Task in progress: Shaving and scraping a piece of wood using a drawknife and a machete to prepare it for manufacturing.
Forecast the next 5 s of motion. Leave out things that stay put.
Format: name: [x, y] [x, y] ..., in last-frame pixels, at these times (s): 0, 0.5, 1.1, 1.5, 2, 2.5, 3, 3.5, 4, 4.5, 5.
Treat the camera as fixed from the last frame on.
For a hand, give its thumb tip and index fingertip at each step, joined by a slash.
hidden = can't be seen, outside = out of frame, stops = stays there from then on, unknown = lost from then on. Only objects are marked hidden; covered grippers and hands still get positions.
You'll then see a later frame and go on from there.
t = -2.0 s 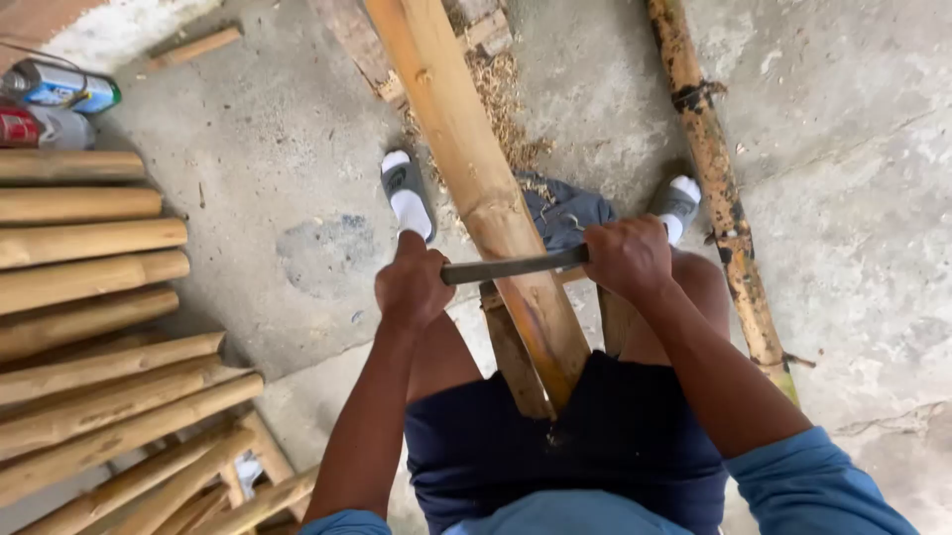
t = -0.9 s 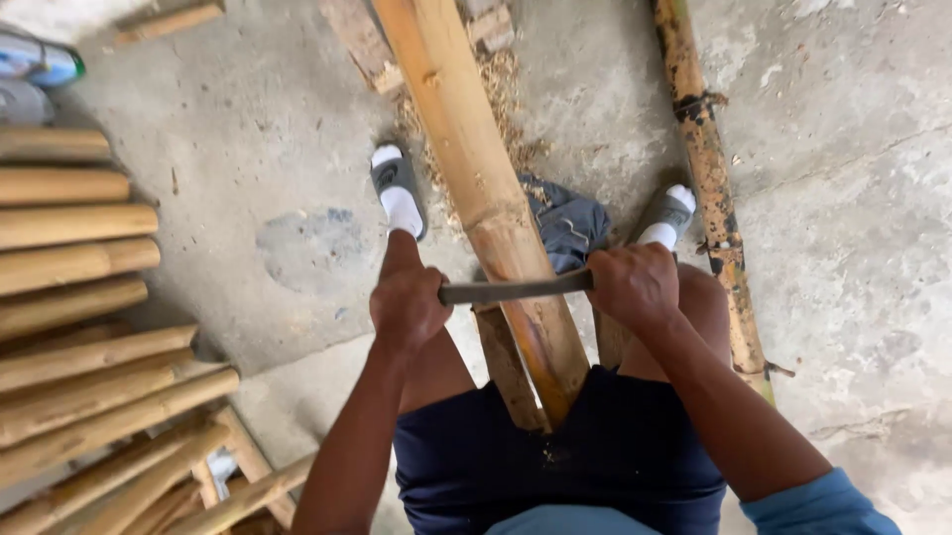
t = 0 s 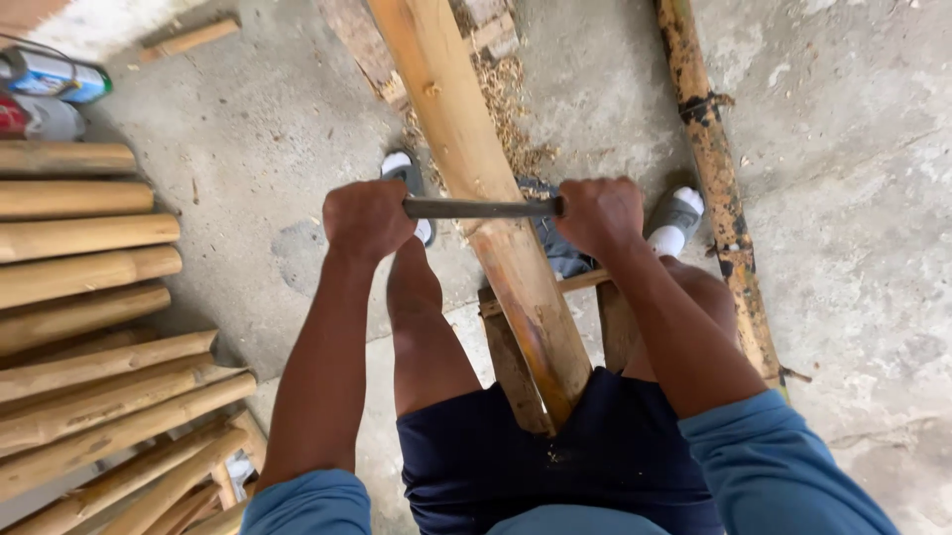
machete: [482, 210] [482, 231] [493, 218] [496, 242] [504, 278] [465, 165] [394, 146] [415, 128] [410, 130] [440, 127] [419, 169]
thick shaved bamboo pole: [476, 181] [476, 181] [476, 181] [476, 181] [476, 181] [488, 186] [451, 174] [453, 180] [448, 189] [476, 179] [470, 178]
left hand: [408, 211]/[399, 212] [412, 224]/[404, 223] [420, 220]/[411, 217] [430, 245]/[428, 241] [431, 277]/[426, 269] [525, 298]/[512, 281] [523, 298]/[490, 289] [530, 287]/[464, 292] [519, 290]/[444, 291] [531, 301]/[459, 292] [537, 300]/[464, 293]
right hand: [559, 212]/[569, 208] [565, 233]/[577, 241] [575, 218]/[578, 213] [568, 228]/[589, 245] [583, 266]/[588, 263] [537, 237]/[558, 232] [456, 226]/[468, 184] [471, 215]/[479, 187] [463, 211]/[487, 188] [493, 218]/[521, 208] [471, 230]/[498, 218]

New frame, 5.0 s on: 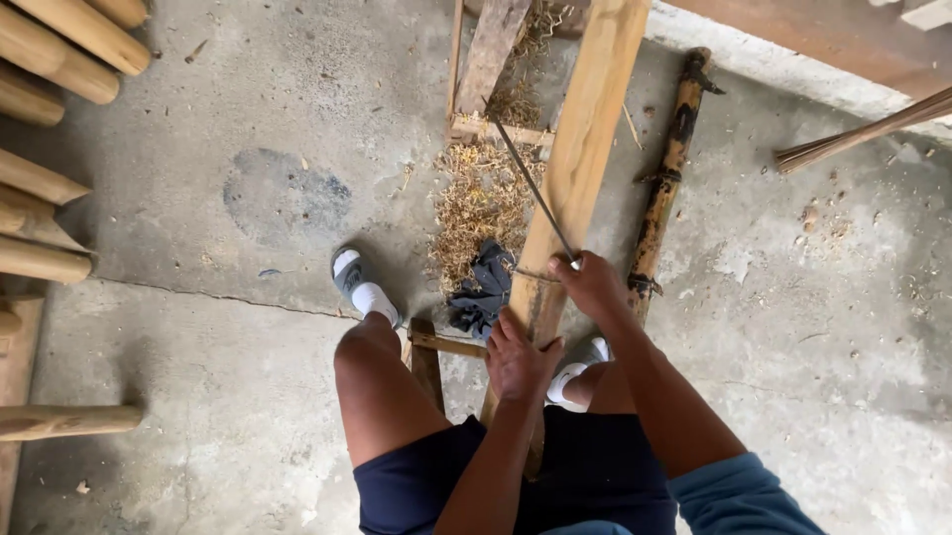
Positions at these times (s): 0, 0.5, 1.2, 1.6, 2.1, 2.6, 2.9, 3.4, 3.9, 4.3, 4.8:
machete: [535, 190] [533, 178] [525, 170] stops

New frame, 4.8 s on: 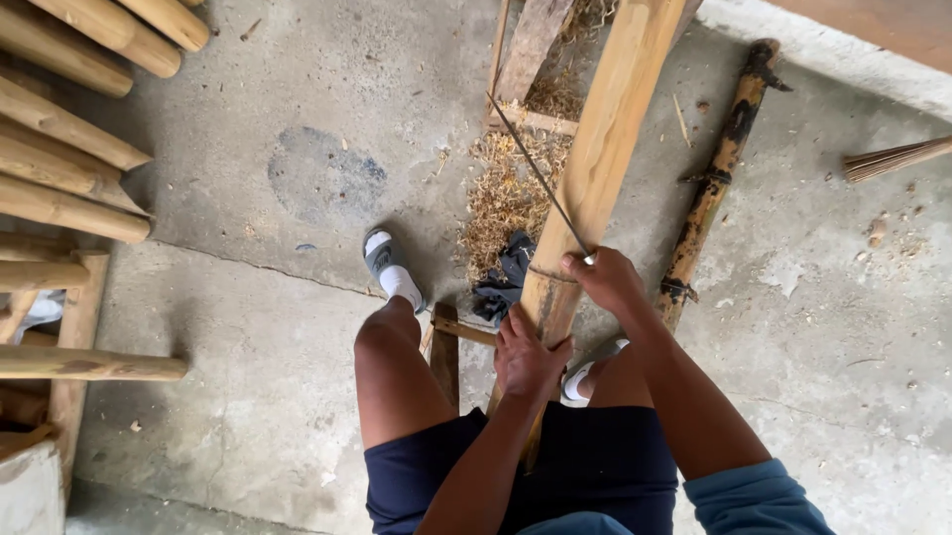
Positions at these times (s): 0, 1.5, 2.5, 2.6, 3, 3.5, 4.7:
machete: [541, 178] [520, 173] [547, 170] [545, 167] [534, 164] [533, 169] [551, 274]
thick shaved bamboo pole: [576, 220] [558, 222] [575, 226] [574, 223] [566, 220] [562, 224] [556, 232]
left hand: [571, 344]/[508, 303] [569, 342]/[500, 300] [571, 341]/[508, 293] [572, 340]/[508, 293] [570, 339]/[502, 294] [566, 340]/[498, 296] [502, 254]/[488, 246]
right hand: [564, 260]/[573, 262] [551, 252]/[573, 262] [568, 251]/[578, 258] [569, 251]/[580, 255] [563, 250]/[574, 252] [557, 252]/[571, 258] [605, 277]/[619, 286]

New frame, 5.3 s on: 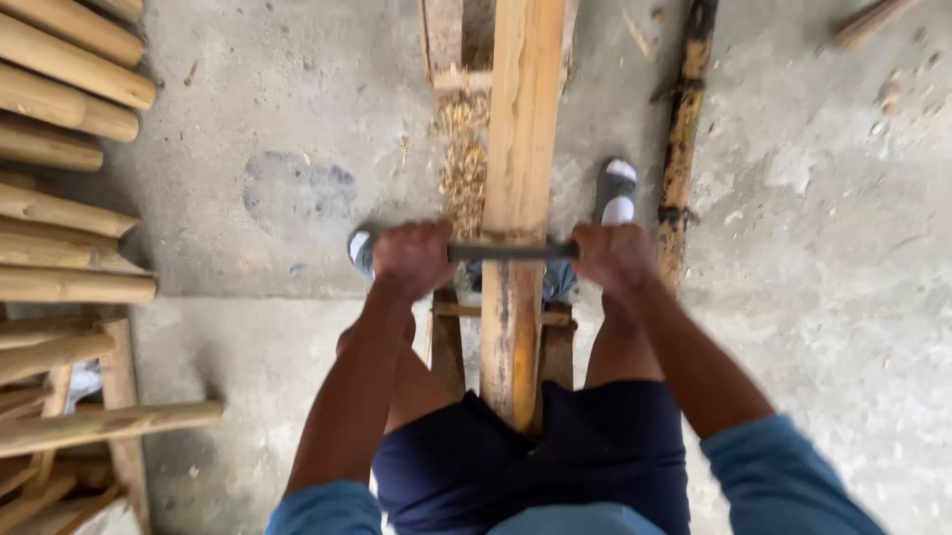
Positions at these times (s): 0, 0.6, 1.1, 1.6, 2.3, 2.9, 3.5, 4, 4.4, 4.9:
machete: [510, 251] [504, 276] [502, 259] [509, 311] [505, 268] [509, 283] [501, 326] [501, 299] [512, 335] [506, 277]
left hand: [453, 255]/[439, 243] [457, 285]/[432, 277] [457, 264]/[429, 263] [462, 310]/[441, 308] [464, 272]/[430, 271] [453, 281]/[430, 280] [451, 322]/[433, 325] [469, 286]/[425, 278] [467, 311]/[445, 320] [462, 265]/[433, 275]
right hand: [566, 257]/[580, 257] [558, 280]/[571, 272] [564, 266]/[574, 260] [553, 300]/[578, 305] [564, 265]/[574, 265] [563, 276]/[569, 276] [553, 312]/[564, 313] [562, 297]/[567, 293] [572, 336]/[575, 334] [567, 283]/[578, 280]

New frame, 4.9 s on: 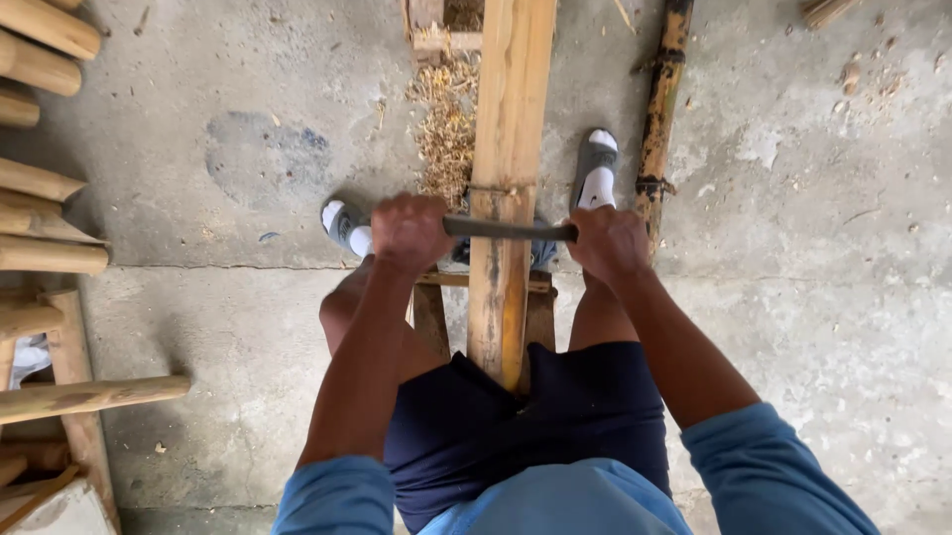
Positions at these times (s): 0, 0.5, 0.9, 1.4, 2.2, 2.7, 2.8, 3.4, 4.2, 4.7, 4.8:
machete: [506, 230] [515, 246] [511, 302] [515, 244] [523, 297] [514, 240] [518, 258] [516, 254] [512, 292] [511, 230] [513, 263]
left hand: [461, 217]/[431, 228] [463, 225]/[438, 242] [457, 282]/[444, 296] [467, 223]/[436, 241] [462, 273]/[450, 285] [454, 222]/[439, 230] [455, 236]/[445, 246] [472, 229]/[442, 249] [446, 263]/[441, 260] [443, 213]/[437, 217] [444, 258]/[435, 252]
right hand: [566, 238]/[577, 234] [571, 249]/[579, 242] [575, 277]/[589, 283] [572, 242]/[589, 246] [576, 290]/[594, 301] [574, 240]/[584, 242] [577, 258]/[585, 259] [578, 253]/[582, 252] [568, 289]/[568, 285] [567, 232]/[575, 231] [566, 269]/[566, 261]

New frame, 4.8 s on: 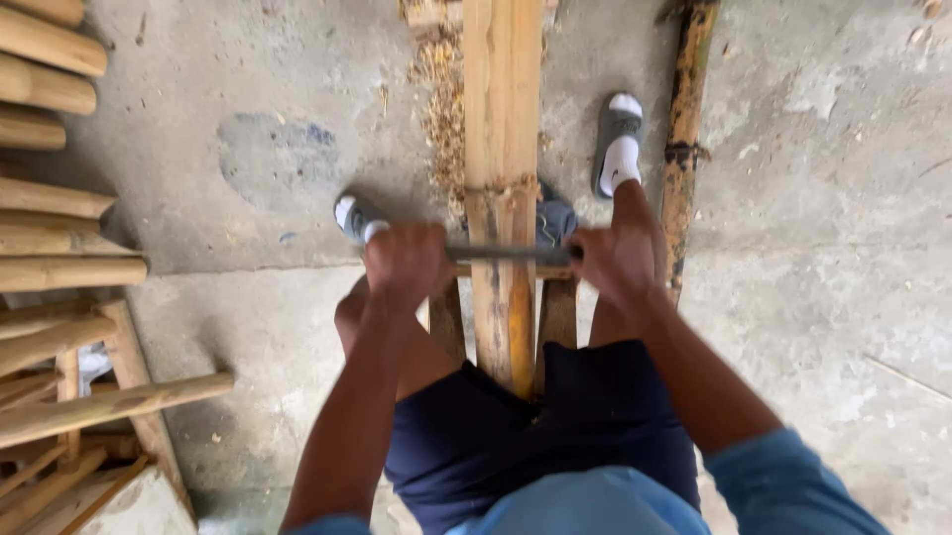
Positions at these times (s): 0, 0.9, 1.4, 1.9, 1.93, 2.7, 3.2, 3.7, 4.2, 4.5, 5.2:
machete: [510, 254] [513, 250] [512, 263] [512, 203] [512, 198] [506, 236] [518, 283] [516, 230] [513, 255] [521, 269] [521, 272]
left hand: [437, 255]/[425, 249] [441, 241]/[435, 244] [443, 268]/[434, 256] [438, 192]/[424, 192] [439, 191]/[425, 191] [440, 217]/[421, 231] [450, 264]/[440, 272] [451, 227]/[436, 230] [450, 251]/[432, 262] [463, 266]/[444, 274] [456, 256]/[438, 270]
right hand: [570, 256]/[570, 247] [567, 235]/[574, 235] [574, 256]/[568, 243] [573, 201]/[573, 193] [573, 203]/[575, 195] [569, 239]/[576, 235] [575, 278]/[593, 281] [576, 229]/[581, 221] [571, 255]/[582, 249] [580, 275]/[591, 268] [580, 272]/[595, 269]

